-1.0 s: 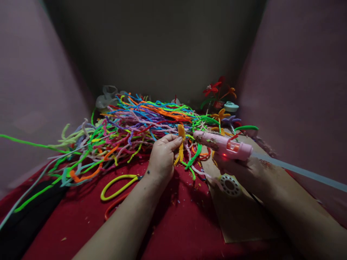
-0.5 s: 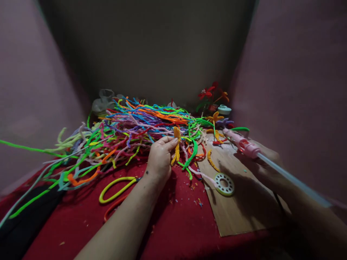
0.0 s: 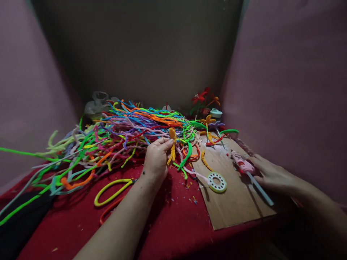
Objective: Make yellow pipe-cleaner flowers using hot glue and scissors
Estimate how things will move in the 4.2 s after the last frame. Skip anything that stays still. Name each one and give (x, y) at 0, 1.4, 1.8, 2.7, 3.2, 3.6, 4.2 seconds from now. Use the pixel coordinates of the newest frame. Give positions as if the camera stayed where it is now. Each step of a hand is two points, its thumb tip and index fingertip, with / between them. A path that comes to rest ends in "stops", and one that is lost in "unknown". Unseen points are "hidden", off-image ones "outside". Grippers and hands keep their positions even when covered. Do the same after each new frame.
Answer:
yellow pipe-cleaner petal: (172, 140) (173, 140) (176, 140) (187, 145) stops
yellow pipe-cleaner petal: (210, 136) (210, 131) (215, 124) (197, 141) stops
left hand: (178, 140)/(173, 143) (176, 141)/(172, 145) (180, 141)/(177, 144) (188, 147)/(184, 152) stops
right hand: (251, 172)/(243, 161) (212, 127)/(213, 125) (215, 126)/(217, 124) (195, 145)/(200, 145) (195, 147)/(200, 147) stops

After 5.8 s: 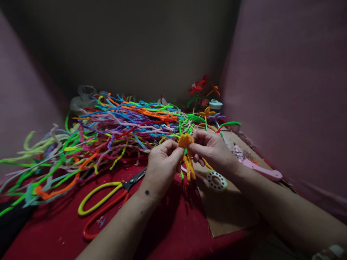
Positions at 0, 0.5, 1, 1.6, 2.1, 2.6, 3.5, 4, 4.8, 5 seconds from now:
left hand: (184, 149)/(183, 156) (185, 149)/(184, 156) (183, 145)/(183, 151) (184, 145)/(183, 151) (181, 142)/(176, 134) (175, 146)/(180, 144) (177, 146)/(180, 143) (178, 149)/(182, 144) (180, 151)/(184, 145) (180, 151)/(175, 133)
right hand: (188, 148)/(194, 147) (188, 147)/(193, 147) (186, 149)/(187, 150) (183, 152)/(183, 156) (186, 150)/(190, 159) (186, 153)/(192, 163) (188, 147)/(192, 146) (188, 149)/(190, 148) (189, 149)/(186, 155) (194, 139)/(189, 145)

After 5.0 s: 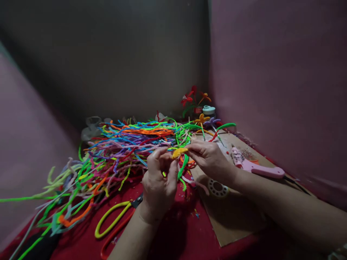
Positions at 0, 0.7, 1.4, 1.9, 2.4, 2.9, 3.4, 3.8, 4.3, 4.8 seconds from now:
yellow pipe-cleaner petal: (178, 152) (181, 152) (182, 152) (185, 154) (183, 140) (175, 151) (174, 154) (175, 155) (182, 158) (179, 154)
yellow pipe-cleaner petal: (182, 152) (184, 155) (184, 155) (188, 157) (187, 141) (180, 151) (178, 155) (179, 155) (185, 157) (182, 153)
left hand: (176, 165)/(167, 150) (175, 161)/(174, 159) (176, 165)/(177, 161) (180, 170)/(181, 163) (178, 159)/(179, 161) (180, 158)/(180, 160) (180, 160)/(182, 160) (181, 160)/(183, 165) (179, 166)/(182, 168) (178, 161)/(179, 163)
right hand: (188, 151)/(184, 157) (194, 149)/(186, 146) (194, 150)/(184, 146) (197, 150)/(186, 146) (186, 149)/(187, 151) (184, 154)/(187, 154) (182, 159)/(184, 158) (182, 160)/(184, 158) (182, 162)/(182, 159) (181, 162)/(179, 158)

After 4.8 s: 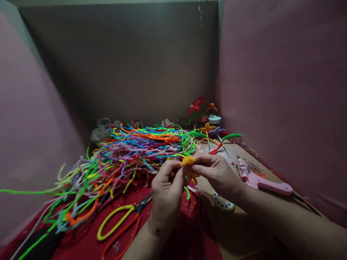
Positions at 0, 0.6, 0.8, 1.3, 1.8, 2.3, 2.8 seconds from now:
yellow pipe-cleaner petal: (187, 162) (182, 160) (179, 158) (170, 183) (166, 190) hidden hidden
yellow pipe-cleaner petal: (191, 161) (186, 161) (183, 158) (173, 182) (169, 191) hidden hidden
yellow pipe-cleaner petal: hidden hidden (212, 178) (212, 178) (210, 175) (207, 170) (197, 173)
left hand: (186, 168)/(187, 171) (190, 168)/(189, 172) (184, 168)/(182, 174) (163, 191)/(163, 195) (164, 194)/(158, 202) (202, 171)/(201, 172) (199, 173)/(195, 177)
right hand: (189, 169)/(188, 166) (189, 172)/(182, 165) (191, 170)/(185, 164) (207, 163)/(204, 168) unknown

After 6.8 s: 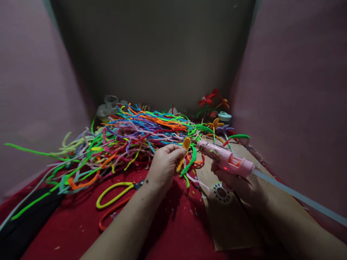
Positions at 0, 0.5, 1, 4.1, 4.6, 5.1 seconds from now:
pink hot glue gun: hidden (226, 159) (228, 160) (230, 164) (229, 165) (227, 167)

